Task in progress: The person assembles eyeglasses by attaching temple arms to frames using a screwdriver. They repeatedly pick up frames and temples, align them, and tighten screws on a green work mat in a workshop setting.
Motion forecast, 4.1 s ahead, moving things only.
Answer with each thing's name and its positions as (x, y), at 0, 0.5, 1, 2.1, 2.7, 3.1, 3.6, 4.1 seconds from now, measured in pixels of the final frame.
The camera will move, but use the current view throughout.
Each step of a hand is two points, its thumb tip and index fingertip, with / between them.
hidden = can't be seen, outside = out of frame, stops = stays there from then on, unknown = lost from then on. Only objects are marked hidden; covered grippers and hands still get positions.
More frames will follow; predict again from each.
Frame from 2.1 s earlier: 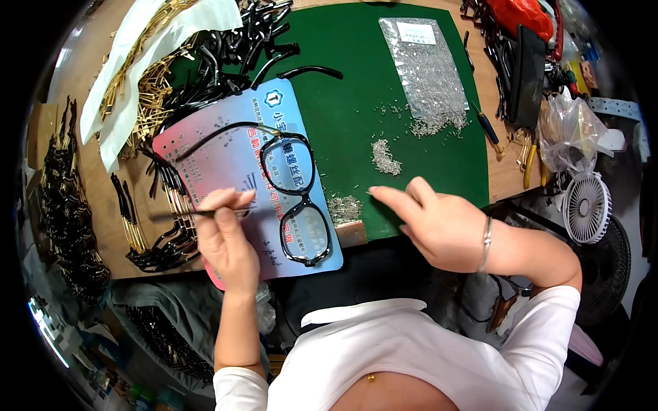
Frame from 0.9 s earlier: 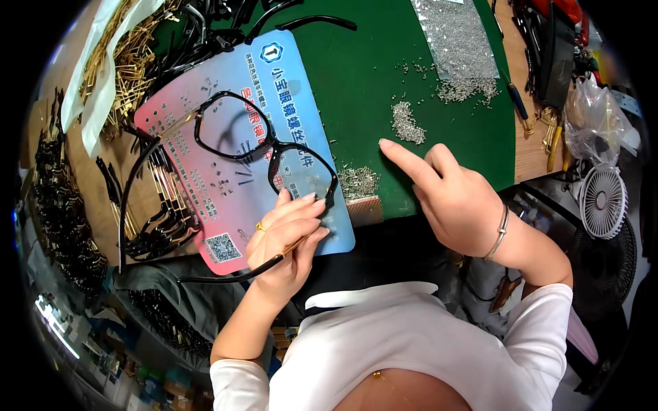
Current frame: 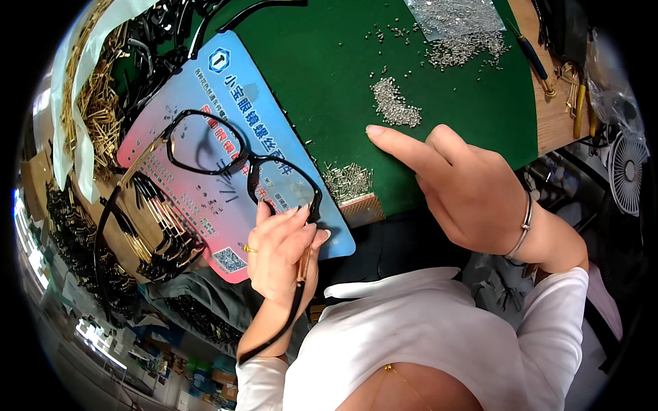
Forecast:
black eyeglass frame with one temple: (250, 159) (254, 149) (258, 148) (260, 221) (180, 284) hidden hidden hidden
black and gold temple arm: (297, 298) (272, 244) (256, 271) (243, 268) (186, 316) hidden hidden hidden
blue electric screwdriver: hidden hidden hidden hidden (430, 164) (446, 178) (440, 162) (440, 147)
small stack of assembled eyeglasses: (159, 241) (159, 241) (159, 241) (159, 241) (159, 241) (151, 238) (162, 275) (135, 251)
left hand: (323, 226)/(312, 226) (317, 218)/(304, 215) (313, 225)/(296, 226) (332, 294)/(289, 274) (231, 288)/(203, 265) (212, 241)/(154, 215) (176, 282)/(157, 268) (154, 259)/(128, 241)
right hand: (443, 176)/(386, 134) (441, 174)/(387, 134) (408, 232)/(341, 221) (426, 210)/(371, 181) (433, 182)/(396, 150) (428, 170)/(392, 143) (408, 153)/(379, 131) (408, 139)/(386, 117)

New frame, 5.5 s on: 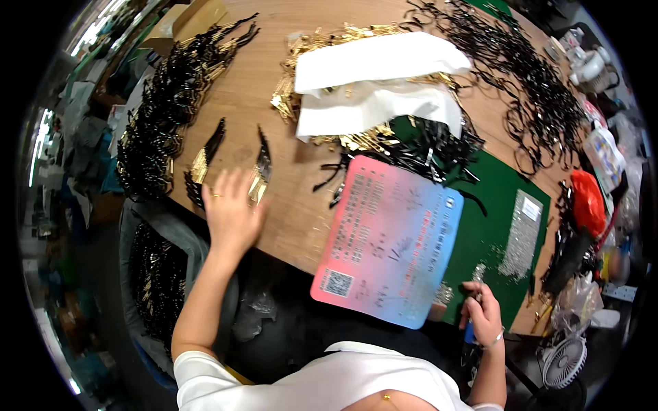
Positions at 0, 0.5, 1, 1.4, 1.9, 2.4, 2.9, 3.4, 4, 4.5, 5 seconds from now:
blue electric screwdriver: (471, 329) (471, 332) (468, 334) (473, 337) (479, 340) (478, 332) (469, 333) hidden hidden hidden hidden
small stack of assembled eyeglasses: (228, 180) (200, 181) stops
black plastic temple tip: (473, 198) (473, 198) (473, 198) (463, 192) (490, 307) (492, 303) (469, 303) (451, 281) (446, 273) (447, 275) (451, 275)
gold metal temple piece: hidden hidden hidden hidden (438, 293) (438, 311) (438, 312) (426, 294) stops
left hand: (261, 196)/(252, 173) (336, 163)/(339, 152) (360, 127)/(356, 118) (416, 279)/(419, 278) (439, 301)/(447, 289) (436, 313)/(442, 307) (440, 314)/(441, 293) (428, 292)/(435, 282) stops
right hand: (470, 301)/(464, 287) (467, 305)/(461, 291) (462, 307)/(454, 295) (476, 213)/(478, 199) (464, 317)/(468, 311) (467, 306)/(472, 302) (455, 307)/(458, 306) (482, 323)/(489, 291) (476, 315)/(477, 280) (471, 328)/(470, 292) (446, 328)/(443, 299)

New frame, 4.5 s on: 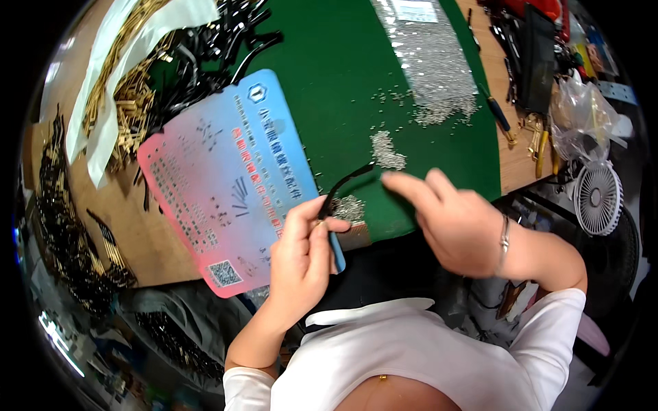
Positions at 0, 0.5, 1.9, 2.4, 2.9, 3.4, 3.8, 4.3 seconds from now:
blue electric screwdriver: hidden hidden (442, 278) (444, 256) (449, 262) (454, 268) (458, 274) (433, 249)
black plastic temple tip: (341, 181) (339, 181) (313, 172) (268, 181) (219, 191) (172, 202) (321, 225) (344, 234)
gold metal temple piece: (320, 222) (324, 219) (304, 216) hidden hidden hidden hidden hidden
black plastic temple tip: hidden hidden hidden hidden hidden hidden (410, 222) (389, 214)
gold metal temple piece: hidden hidden hidden hidden hidden hidden (337, 243) (356, 252)
left hand: (320, 224)/(322, 197) (324, 220)/(324, 196) (306, 215)/(310, 192) (218, 170)/(210, 157) (134, 112)/(135, 102) (221, 215)/(212, 200) (335, 240)/(343, 231) (355, 258)/(362, 234)
right hand: (435, 226)/(396, 180) (387, 252)/(350, 220) (393, 251)/(363, 213) (395, 216)/(370, 187) (384, 213)/(362, 192) (470, 37)/(468, 32) (400, 250)/(395, 240) (379, 218)/(393, 204)

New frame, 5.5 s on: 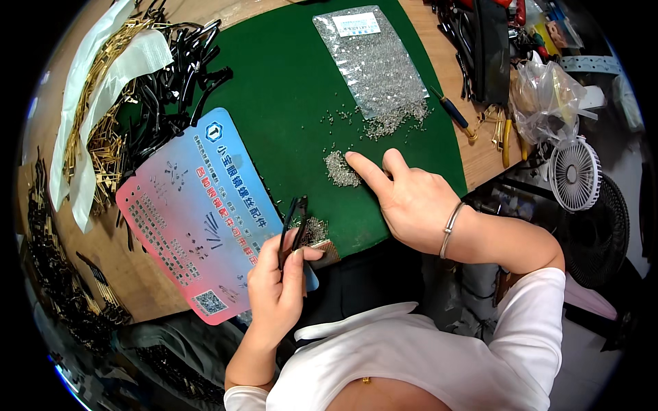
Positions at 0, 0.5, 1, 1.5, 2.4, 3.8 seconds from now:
blue electric screwdriver: hidden hidden hidden (398, 285) hidden (350, 52)
black plastic temple tip: (287, 224) (271, 224) (283, 219) (290, 212) (203, 274) (222, 224)
black plastic temple tip: (302, 221) (284, 222) (298, 209) (303, 202) (207, 276) (221, 221)
gold metal temple piece: (295, 252) (282, 253) (290, 248) hidden hidden hidden
left hand: (294, 250)/(296, 231) (280, 253)/(283, 231) (288, 250)/(290, 226) (289, 245)/(290, 225) (245, 246)/(241, 238) (259, 229)/(255, 231)
right hand: (392, 199)/(359, 158) (392, 197)/(359, 157) (387, 234)/(340, 200) (339, 274)/(313, 249) (351, 237)/(328, 212) (288, 22)/(293, 23)

